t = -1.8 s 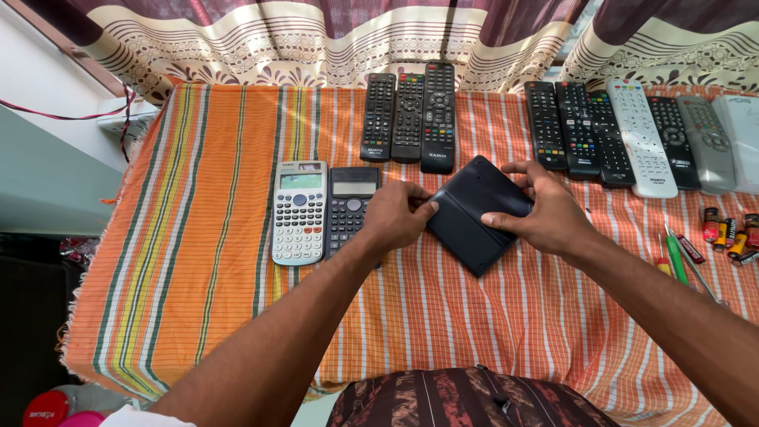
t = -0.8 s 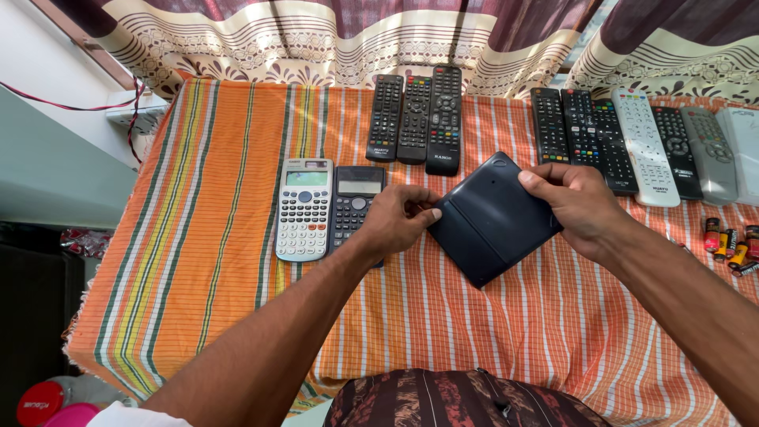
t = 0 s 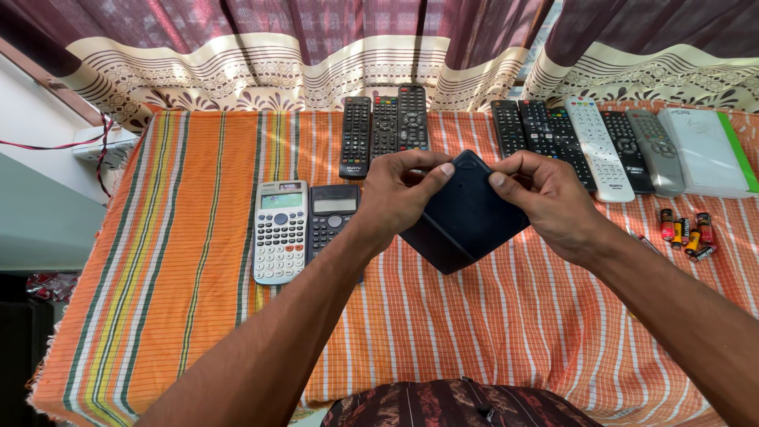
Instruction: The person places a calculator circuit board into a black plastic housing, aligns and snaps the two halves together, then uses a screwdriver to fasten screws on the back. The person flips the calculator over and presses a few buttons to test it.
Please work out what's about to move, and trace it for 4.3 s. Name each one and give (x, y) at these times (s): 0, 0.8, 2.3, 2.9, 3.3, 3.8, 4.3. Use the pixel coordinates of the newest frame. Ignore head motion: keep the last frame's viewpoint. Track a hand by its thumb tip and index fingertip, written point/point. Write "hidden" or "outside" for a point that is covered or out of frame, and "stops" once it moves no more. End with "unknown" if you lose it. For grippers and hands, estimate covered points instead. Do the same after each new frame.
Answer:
black square calculator: (465, 213) (460, 203) (452, 189) (452, 192) (454, 194) (462, 196) (465, 206)
left hand: (451, 169)/(452, 162) (426, 161)/(434, 158) (420, 175)/(424, 164) (422, 176)/(424, 157) (410, 173)/(415, 155) (435, 184)/(426, 145) (459, 185)/(458, 175)
right hand: (495, 178)/(485, 178) (501, 177)/(493, 171) (478, 189)/(477, 177) (483, 190)/(482, 166) (496, 186)/(489, 173) (488, 194)/(484, 180) (490, 188)/(482, 176)

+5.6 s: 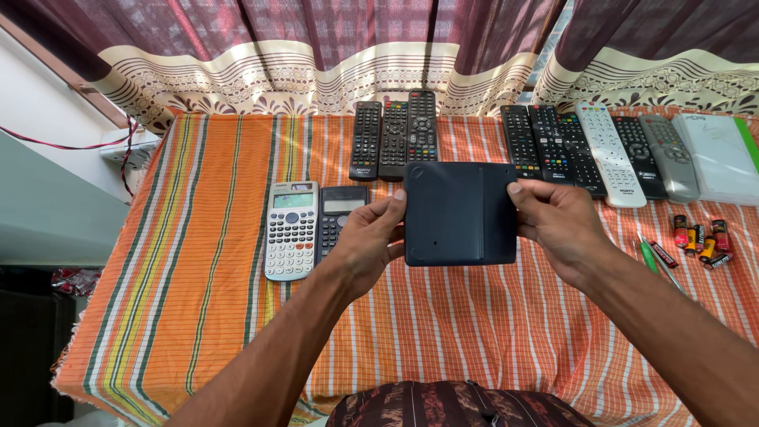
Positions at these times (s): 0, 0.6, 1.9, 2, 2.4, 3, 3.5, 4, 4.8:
black square calculator: (460, 213) (453, 229) (448, 245) stops
left hand: (402, 192)/(420, 218) (396, 212)/(400, 214) (404, 238)/(399, 229) (404, 239)/(400, 226) (409, 242)/(399, 227) (405, 248)/(398, 229) (408, 243)/(400, 230) (414, 241)/(405, 231) (426, 227)/(411, 212)
right hand: (511, 189)/(498, 191) (503, 210)/(502, 211) (493, 254)/(494, 230) (492, 254)/(495, 228) (494, 262)/(496, 234) (497, 263)/(496, 233) (497, 260)/(495, 237) (502, 252)/(501, 231) (505, 263)/(503, 257)

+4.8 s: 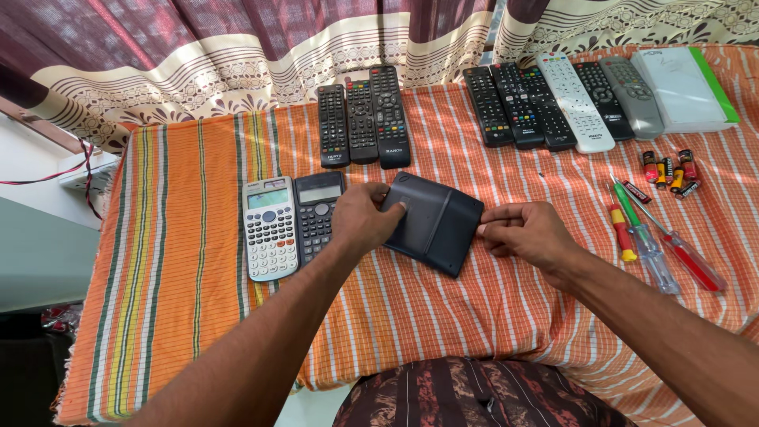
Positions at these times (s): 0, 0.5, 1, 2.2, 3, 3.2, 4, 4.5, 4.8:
black square calculator: (429, 223) (421, 214) (421, 214) (421, 214) (421, 214) (421, 214) (431, 221) (430, 207) (428, 202)
tiny screw: hidden hidden hidden (544, 167) (506, 185) (497, 187) (484, 201) (482, 195) (481, 194)
left hand: (402, 208)/(386, 194) (411, 192)/(394, 170) (506, 170)/(497, 161) (538, 174)/(535, 167) (504, 187)/(499, 183) (495, 190)/(490, 191) (483, 260)/(425, 175) (461, 247)/(447, 173) (457, 244)/(447, 171)
right hand: (484, 231)/(482, 225) (502, 202)/(502, 205) (549, 177)/(547, 173) (550, 168)/(553, 166) (509, 185)/(507, 188) (502, 188)/(499, 192) (491, 200)/(489, 203) (488, 194)/(486, 195) (485, 194)/(483, 195)

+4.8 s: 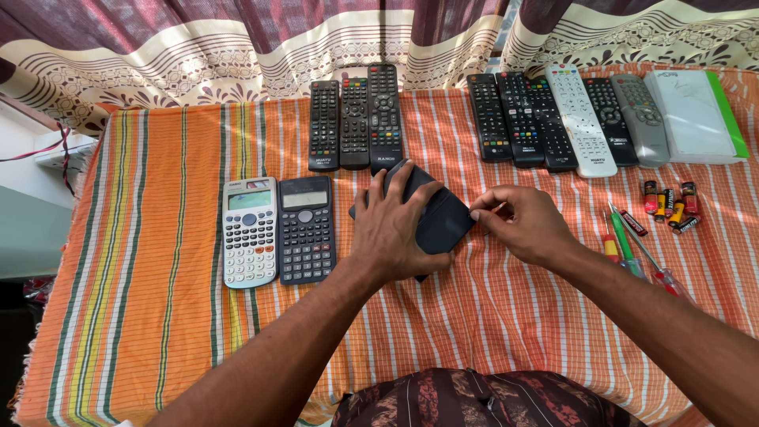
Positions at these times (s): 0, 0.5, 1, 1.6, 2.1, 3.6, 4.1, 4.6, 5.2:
tiny screw: (471, 215) (470, 226) (466, 230) (466, 229) (463, 228) hidden hidden hidden hidden
left hand: (441, 267)/(436, 187) (439, 276)/(440, 199) (441, 278)/(439, 200) (441, 282)/(441, 201) (442, 283)/(439, 202) (445, 285)/(440, 200) (464, 233)/(448, 190) (559, 216)/(559, 211) (615, 237)/(608, 228)
right hand: (475, 216)/(474, 216) (477, 229)/(476, 227) (471, 231)/(470, 227) (471, 230)/(473, 223) (467, 232)/(475, 232) (481, 244)/(476, 234) (502, 232)/(496, 221) (592, 219)/(595, 212) (645, 250)/(648, 245)

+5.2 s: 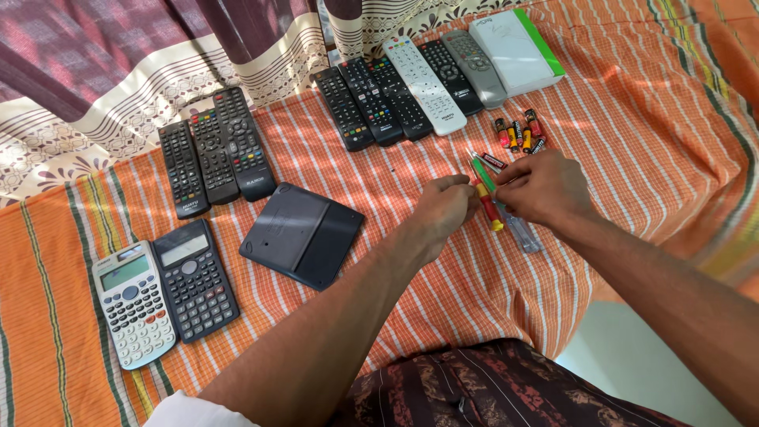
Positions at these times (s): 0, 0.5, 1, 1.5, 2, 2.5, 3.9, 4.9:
red and yellow screwdriver: (487, 204) (488, 197) (463, 185) (381, 179) (373, 195) (367, 203) (366, 207) (354, 207)
left hand: (470, 191)/(469, 184) (467, 188)/(472, 184) (448, 168)/(451, 172) (349, 177)/(357, 187) (356, 263)/(305, 195) (351, 259)/(303, 205) (354, 256)/(308, 205) (350, 255)/(310, 205)
right hand: (498, 194)/(501, 188) (493, 212)/(495, 198) (462, 198)/(466, 176) (384, 184)/(382, 179) (369, 194)/(375, 191) (362, 203)/(372, 201) (361, 210)/(370, 208) (341, 215)/(360, 196)

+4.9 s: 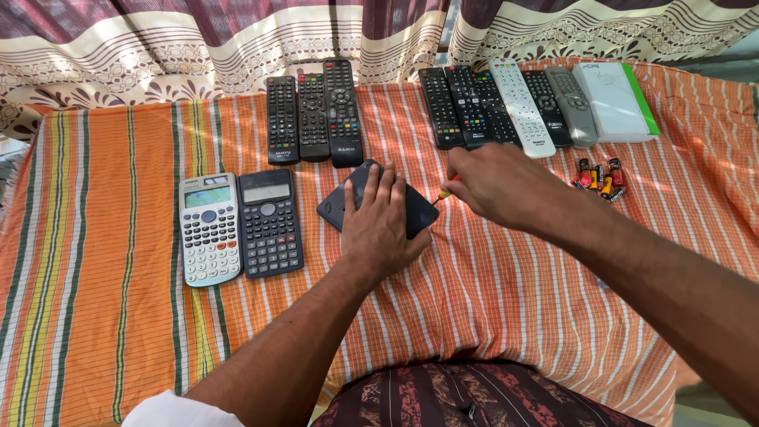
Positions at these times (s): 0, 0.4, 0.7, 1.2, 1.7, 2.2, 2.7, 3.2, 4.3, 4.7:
right hand: (441, 191)/(461, 178) (445, 184)/(464, 167) (448, 196)/(469, 179) (450, 186)/(467, 173) (432, 185)/(458, 166) (441, 183)/(457, 163) (441, 186)/(465, 171) (448, 191)/(460, 178) (444, 195)/(470, 177) (434, 189)/(459, 180)

